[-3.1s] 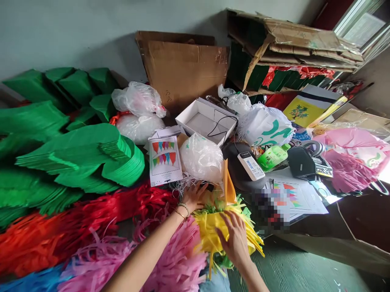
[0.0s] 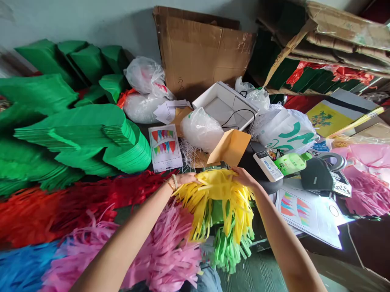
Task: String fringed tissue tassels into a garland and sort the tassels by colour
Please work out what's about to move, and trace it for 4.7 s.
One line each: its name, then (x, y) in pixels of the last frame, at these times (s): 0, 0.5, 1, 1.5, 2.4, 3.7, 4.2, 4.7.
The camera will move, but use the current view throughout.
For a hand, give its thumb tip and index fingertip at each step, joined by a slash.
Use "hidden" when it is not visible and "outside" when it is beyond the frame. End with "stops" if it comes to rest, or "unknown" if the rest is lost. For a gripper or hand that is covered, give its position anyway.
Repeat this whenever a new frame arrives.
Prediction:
pink tassel bundle: (125, 253) (125, 253) (125, 253) (125, 253) (125, 258) (129, 262) stops
yellow tassel bundle: (214, 193) (209, 184) (210, 184) (210, 183) (209, 194) stops
black smartphone: hidden hidden (274, 214) (273, 218) (301, 192) hidden hidden hidden
blue tassel bundle: (24, 269) (24, 269) (24, 269) (24, 269) (24, 269) (24, 269) (27, 274) (7, 289)
left hand: (202, 181)/(202, 182) (202, 173)/(205, 168) (221, 183)/(227, 177) (228, 190)/(236, 179) (198, 234)/(203, 220) outside outside outside
right hand: (229, 176)/(230, 175) (223, 225)/(214, 207) (254, 223)/(258, 212) (270, 225)/(282, 216) (283, 197)/(295, 190) unknown

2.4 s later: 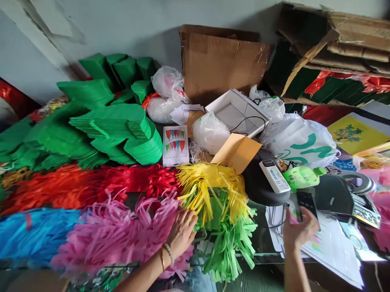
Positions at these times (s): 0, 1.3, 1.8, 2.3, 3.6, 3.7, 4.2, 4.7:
blue tassel bundle: (38, 235) (38, 235) (56, 233) (42, 240) (55, 241) stops
left hand: (194, 230)/(200, 218) (13, 271)/(27, 262) (10, 233)/(19, 222) outside (3, 243)/(8, 243) outside/(4, 244) outside/(9, 239) outside/(8, 241)

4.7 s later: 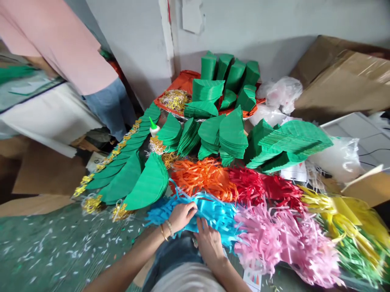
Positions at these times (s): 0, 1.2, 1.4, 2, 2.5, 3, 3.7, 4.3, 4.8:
left hand: (197, 209)/(197, 211) (194, 207)/(197, 205) (195, 202)/(196, 203) (198, 206)/(206, 203) (191, 213)/(202, 205) (192, 211)/(201, 205) (191, 198)/(190, 200) (188, 196)/(189, 188) (195, 208)/(202, 202)
right hand: (200, 233)/(196, 220) (205, 210)/(204, 209) (206, 204)/(206, 208) (207, 200)/(208, 201) (205, 215)/(200, 205) (209, 214)/(203, 207) (212, 202)/(213, 207) (207, 214)/(201, 204) (204, 208)/(202, 205)

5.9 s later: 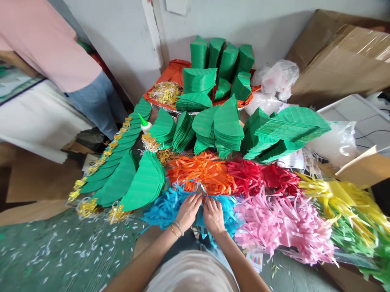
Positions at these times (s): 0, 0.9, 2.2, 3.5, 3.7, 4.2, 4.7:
blue tassel bundle: (193, 211) (194, 212) (194, 214) (195, 214) (194, 214) (193, 213) (182, 211)
left hand: (196, 206)/(205, 199) (195, 201)/(201, 199) (189, 192)/(195, 178) (189, 196)/(194, 196) (192, 199)/(199, 199) (195, 195)/(203, 191) unknown
right hand: (207, 208)/(203, 200) (206, 203)/(203, 200) (208, 203)/(203, 201) (213, 199)/(210, 199) (208, 202)/(204, 201) (205, 202)/(205, 195) (206, 206)/(204, 198)

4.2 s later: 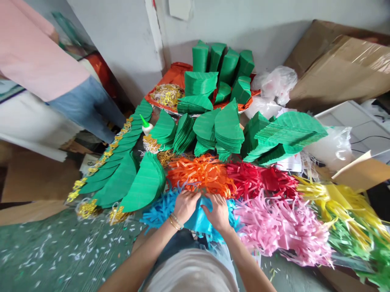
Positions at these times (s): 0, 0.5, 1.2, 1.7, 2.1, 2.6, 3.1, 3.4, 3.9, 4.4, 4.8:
blue tassel bundle: (192, 215) (182, 212) stops
single blue fringed tassel: hidden hidden (206, 216) (219, 220) (261, 215) (270, 195) (268, 194) (269, 204) (265, 218) (264, 220) (265, 225)
right hand: (205, 204)/(205, 197) (206, 208)/(204, 200) (208, 227)/(210, 229) (216, 233)/(217, 231) (270, 217)/(263, 216) (273, 165)/(271, 166) (282, 182)/(276, 180) (281, 207)/(276, 206) (278, 220)/(271, 219) (277, 224)/(270, 224) (278, 225)/(272, 227)

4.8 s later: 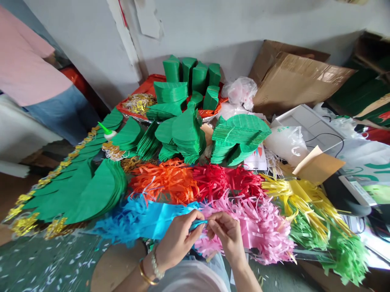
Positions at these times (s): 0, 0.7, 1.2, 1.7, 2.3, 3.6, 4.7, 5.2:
single blue fringed tassel: (201, 222) (202, 223) (203, 225) (204, 228) (203, 226) (203, 227) stops
right hand: (211, 221)/(209, 225) (212, 224)/(210, 222) (211, 229)/(213, 227) (211, 230)/(212, 231) (212, 228)/(213, 230) (210, 232)/(212, 231) (211, 234)/(212, 233) (209, 235)/(208, 229)

